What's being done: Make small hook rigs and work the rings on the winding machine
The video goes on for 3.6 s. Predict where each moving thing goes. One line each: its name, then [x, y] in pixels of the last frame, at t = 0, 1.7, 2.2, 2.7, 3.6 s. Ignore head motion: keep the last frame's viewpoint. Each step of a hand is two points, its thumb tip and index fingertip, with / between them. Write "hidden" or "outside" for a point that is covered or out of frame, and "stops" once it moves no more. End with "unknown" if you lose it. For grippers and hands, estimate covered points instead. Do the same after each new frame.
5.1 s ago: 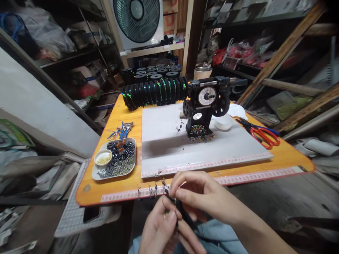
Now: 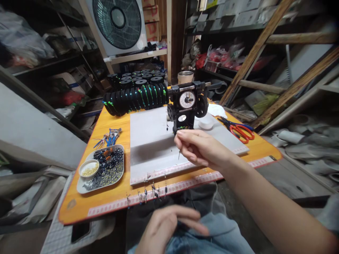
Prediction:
small hook rig with black beads on thin line: [179, 155] [175, 216] [175, 215] [173, 200] [185, 195]
right hand: [177, 132]/[179, 147] [176, 125]/[188, 138] [177, 125]/[188, 138] [174, 125]/[181, 140] [177, 124]/[184, 133]

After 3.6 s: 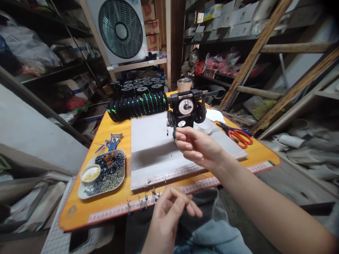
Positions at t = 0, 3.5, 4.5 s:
small hook rig with black beads on thin line: [185, 200] [172, 150] [180, 154]
right hand: [177, 130]/[183, 139] [170, 137]/[173, 149] [176, 143]/[172, 154]

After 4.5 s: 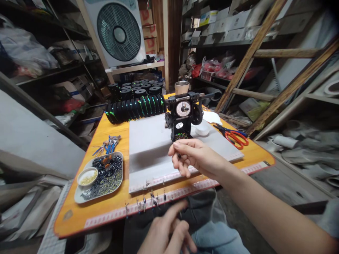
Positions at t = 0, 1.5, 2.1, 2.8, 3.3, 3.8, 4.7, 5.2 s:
small hook rig with black beads on thin line: [179, 155] [181, 223] [170, 226] [178, 216] [183, 150] [182, 168] [178, 210] [176, 209]
left hand: [189, 219]/[189, 204] [177, 212]/[194, 233] unknown
right hand: [174, 144]/[170, 156] [174, 127]/[172, 135] [172, 235]/[167, 213] [177, 222]/[176, 210] [194, 158]/[191, 161] [174, 120]/[184, 131] [171, 122]/[179, 134] [172, 122]/[179, 134]

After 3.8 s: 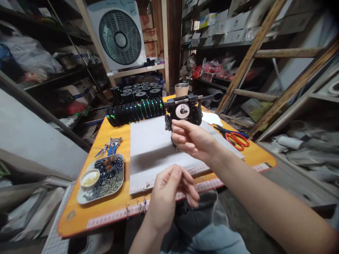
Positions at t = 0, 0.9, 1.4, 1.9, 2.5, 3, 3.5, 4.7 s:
small hook rig with black beads on thin line: [180, 169] [176, 212] [174, 210] [172, 208] [173, 198] [171, 139] [183, 199] [173, 202]
left hand: [180, 164]/[190, 180] [176, 212]/[190, 232] unknown
right hand: [172, 122]/[182, 134] [169, 125]/[177, 136] [170, 125]/[177, 136] [172, 123]/[179, 135] [172, 124]/[177, 137] [169, 133]/[165, 143] [173, 123]/[178, 132] [175, 198]/[175, 203]

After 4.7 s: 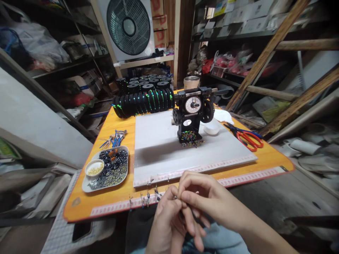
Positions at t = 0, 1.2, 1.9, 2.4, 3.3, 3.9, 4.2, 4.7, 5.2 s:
row of black spool rings with green line: [144, 102] [144, 102] [144, 102] [140, 100] [144, 95] [137, 96] [139, 92] [136, 96] [133, 96]
left hand: [180, 196]/[186, 203] [177, 203]/[182, 212] [177, 206]/[187, 206] [98, 147]/[110, 143] [147, 81]/[147, 98] [148, 74]/[148, 96] [137, 65]/[143, 89] [106, 113]/[105, 112] [124, 122]/[134, 128]
right hand: [182, 196]/[181, 201] [177, 200]/[175, 200] [195, 146]/[190, 141] [154, 80]/[156, 90] [152, 84]/[161, 96] [153, 79]/[161, 94] [150, 83]/[168, 91] [150, 80]/[166, 94] [151, 82]/[163, 97]

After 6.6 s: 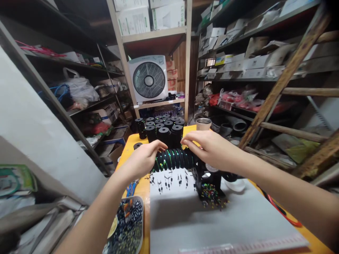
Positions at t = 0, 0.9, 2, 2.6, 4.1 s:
row of black spool rings with green line: [171, 159] [172, 160] [171, 161] [167, 160] [162, 161]
left hand: [160, 148]/[167, 151] [173, 148]/[174, 152] [172, 146]/[173, 151] [172, 146]/[173, 150] [152, 129]/[168, 134]
right hand: [183, 141]/[184, 146] [190, 143]/[190, 146] [201, 171]/[198, 172] [191, 166]/[186, 170] [166, 176]/[161, 176]

